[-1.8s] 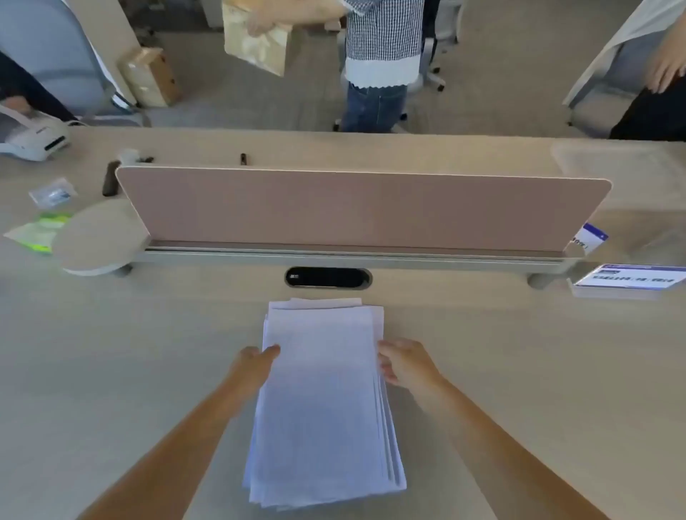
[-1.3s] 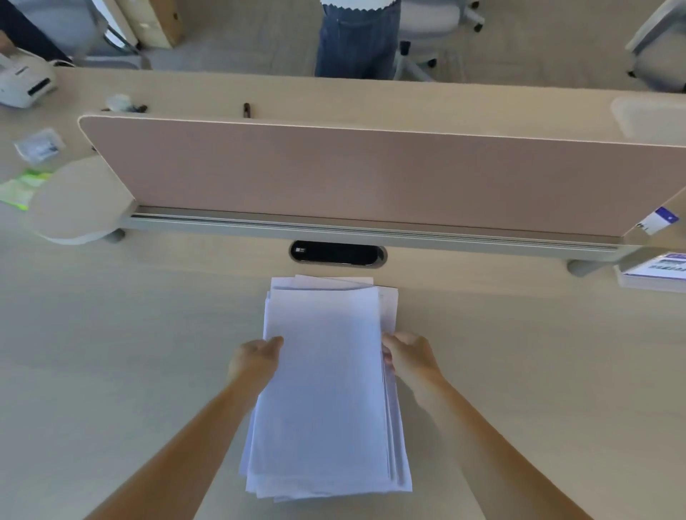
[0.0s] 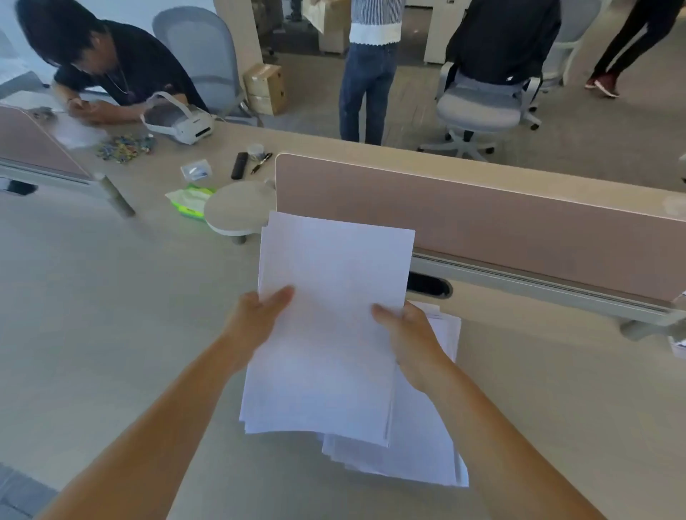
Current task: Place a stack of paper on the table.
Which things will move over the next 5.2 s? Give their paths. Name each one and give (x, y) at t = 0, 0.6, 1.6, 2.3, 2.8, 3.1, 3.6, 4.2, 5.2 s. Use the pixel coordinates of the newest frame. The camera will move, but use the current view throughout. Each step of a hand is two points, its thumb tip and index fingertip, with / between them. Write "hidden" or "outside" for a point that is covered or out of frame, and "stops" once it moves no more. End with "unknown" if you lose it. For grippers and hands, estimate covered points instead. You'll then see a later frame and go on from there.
stack of white paper: (328, 327) (395, 383) (385, 380) (382, 380) (385, 379) (389, 380) (398, 367) (228, 326) outside
left hand: (293, 289)/(296, 304) (366, 341)/(359, 350) (353, 346)/(350, 364) (352, 345)/(350, 363) (352, 346)/(350, 364) (357, 345)/(358, 354) (383, 339)/(382, 335) (176, 316)/(195, 300) outside
right hand: (373, 308)/(362, 302) (434, 360)/(429, 365) (413, 351)/(434, 352) (410, 362)/(424, 362) (413, 357)/(424, 364) (414, 359)/(431, 363) (430, 342)/(443, 358) (283, 306)/(278, 297) outside

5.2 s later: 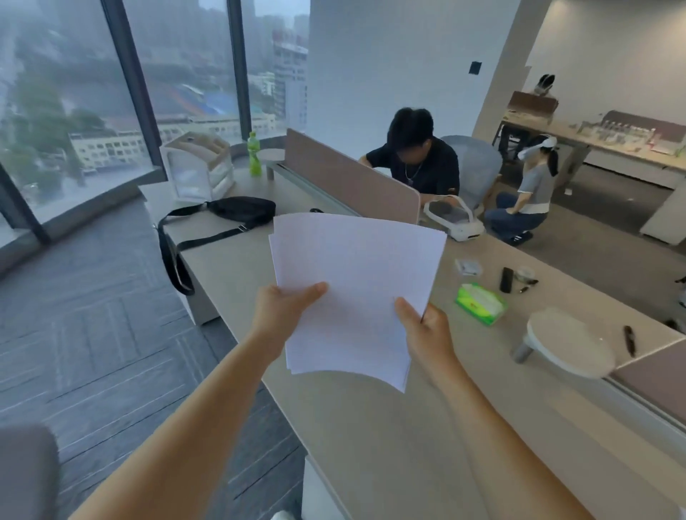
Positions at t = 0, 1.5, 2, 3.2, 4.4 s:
stack of white paper: (354, 295) (337, 260) (341, 260) (368, 226) (285, 227)
left hand: (327, 286)/(319, 289) (319, 253)/(317, 250) (325, 252)/(321, 247) (320, 245)/(318, 254) (261, 237)/(262, 238)
right hand: (397, 300)/(390, 294) (347, 253)/(349, 245) (351, 251)/(352, 245) (380, 231)/(379, 232) (338, 238)/(332, 243)

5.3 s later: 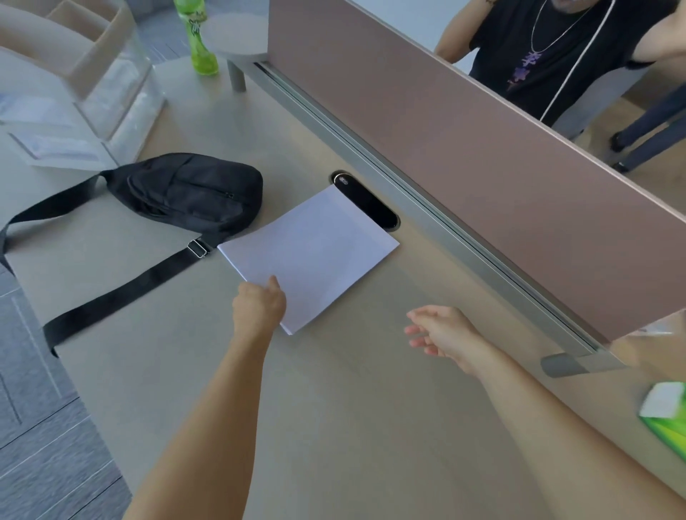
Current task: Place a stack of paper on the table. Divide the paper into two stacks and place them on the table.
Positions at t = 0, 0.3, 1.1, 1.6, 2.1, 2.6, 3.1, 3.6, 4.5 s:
stack of white paper: (309, 255) (334, 232) stops
left hand: (269, 277)/(255, 294) (301, 312)/(277, 319) unknown
right hand: (412, 315)/(409, 319) (475, 357)/(465, 363) unknown

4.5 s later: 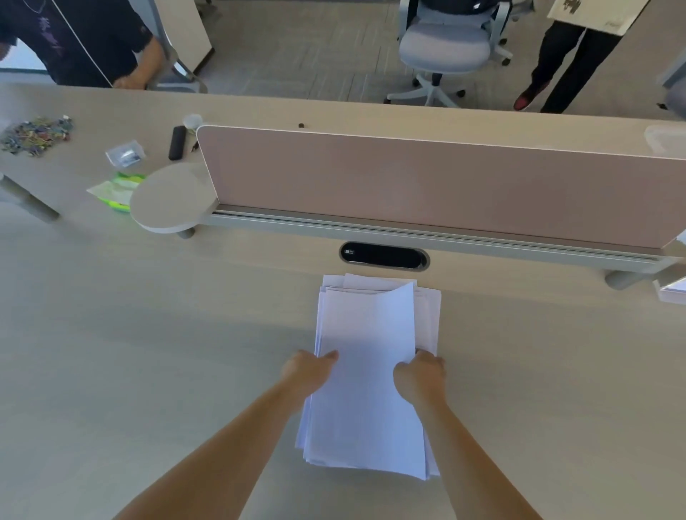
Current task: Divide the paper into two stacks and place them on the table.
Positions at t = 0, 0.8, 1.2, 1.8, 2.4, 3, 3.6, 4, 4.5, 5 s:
stack of white paper: (364, 377) (369, 377) (370, 371) (258, 334) (139, 382) (91, 409) (116, 405) (121, 396) (128, 396) (111, 397)
left hand: (333, 352)/(322, 370) (340, 359)/(327, 361) (339, 346)/(322, 361) (217, 315)/(225, 318) (118, 395)/(134, 359) (66, 385)/(99, 352) (88, 392)/(128, 358) (88, 380)/(127, 352) (106, 380)/(137, 357) (109, 371)/(121, 373)
right hand: (406, 371)/(406, 364) (405, 356)/(427, 342) (415, 359)/(397, 352) (312, 329)/(306, 314) (171, 379)/(202, 358) (161, 383)/(179, 364) (179, 383)/(193, 364) (184, 377)/(203, 348) (176, 383)/(198, 355) (149, 374)/(189, 348)

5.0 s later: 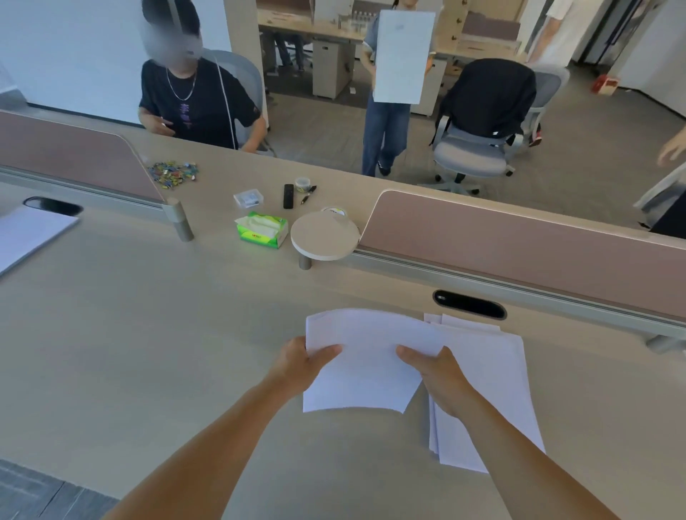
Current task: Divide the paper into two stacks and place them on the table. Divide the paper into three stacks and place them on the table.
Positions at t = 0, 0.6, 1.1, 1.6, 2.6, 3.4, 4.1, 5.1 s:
stack of white paper: (364, 359) (267, 299) (140, 335) (149, 315) (190, 304) (175, 278) stops
left hand: (341, 346)/(331, 354) (196, 278)/(184, 318) (66, 291)/(57, 325) (103, 274)/(107, 286) (158, 260)/(147, 271) (188, 289)/(184, 288) (372, 362)/(370, 369) (448, 368)/(443, 375)
right hand: (392, 346)/(395, 338) (280, 269)/(278, 267) (176, 319)/(167, 323) (161, 296)/(152, 302) (202, 285)/(197, 297) (255, 292)/(255, 299) (480, 363)/(466, 383) (526, 384)/(528, 406)

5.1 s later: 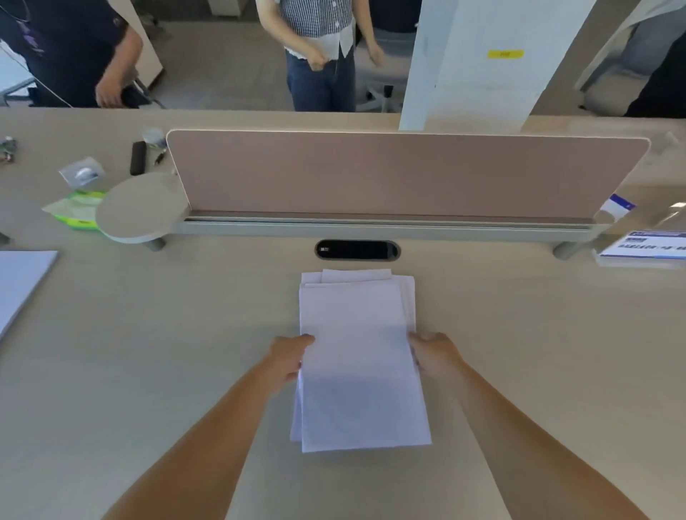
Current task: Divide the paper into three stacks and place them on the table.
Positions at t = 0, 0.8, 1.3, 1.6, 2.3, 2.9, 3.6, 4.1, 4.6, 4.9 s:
stack of white paper: (360, 362) (350, 367) (358, 365) (356, 364) (354, 365) (354, 365) (352, 365) (354, 365) (349, 353) (290, 330)
left hand: (314, 339)/(311, 347) (311, 343)/(301, 349) (320, 345)/(308, 354) (321, 346)/(303, 350) (319, 348)/(310, 353) (322, 350)/(306, 351) (322, 347)/(309, 352) (321, 347)/(311, 355) (318, 322)/(305, 338) (260, 326)/(258, 320)
right hand: (404, 336)/(409, 360) (379, 344)/(382, 346) (396, 340)/(393, 342) (392, 339)/(394, 335) (392, 339)/(394, 339) (395, 337)/(404, 334) (393, 337)/(400, 338) (390, 330)/(398, 326) (381, 319)/(374, 311) (315, 307)/(306, 302)

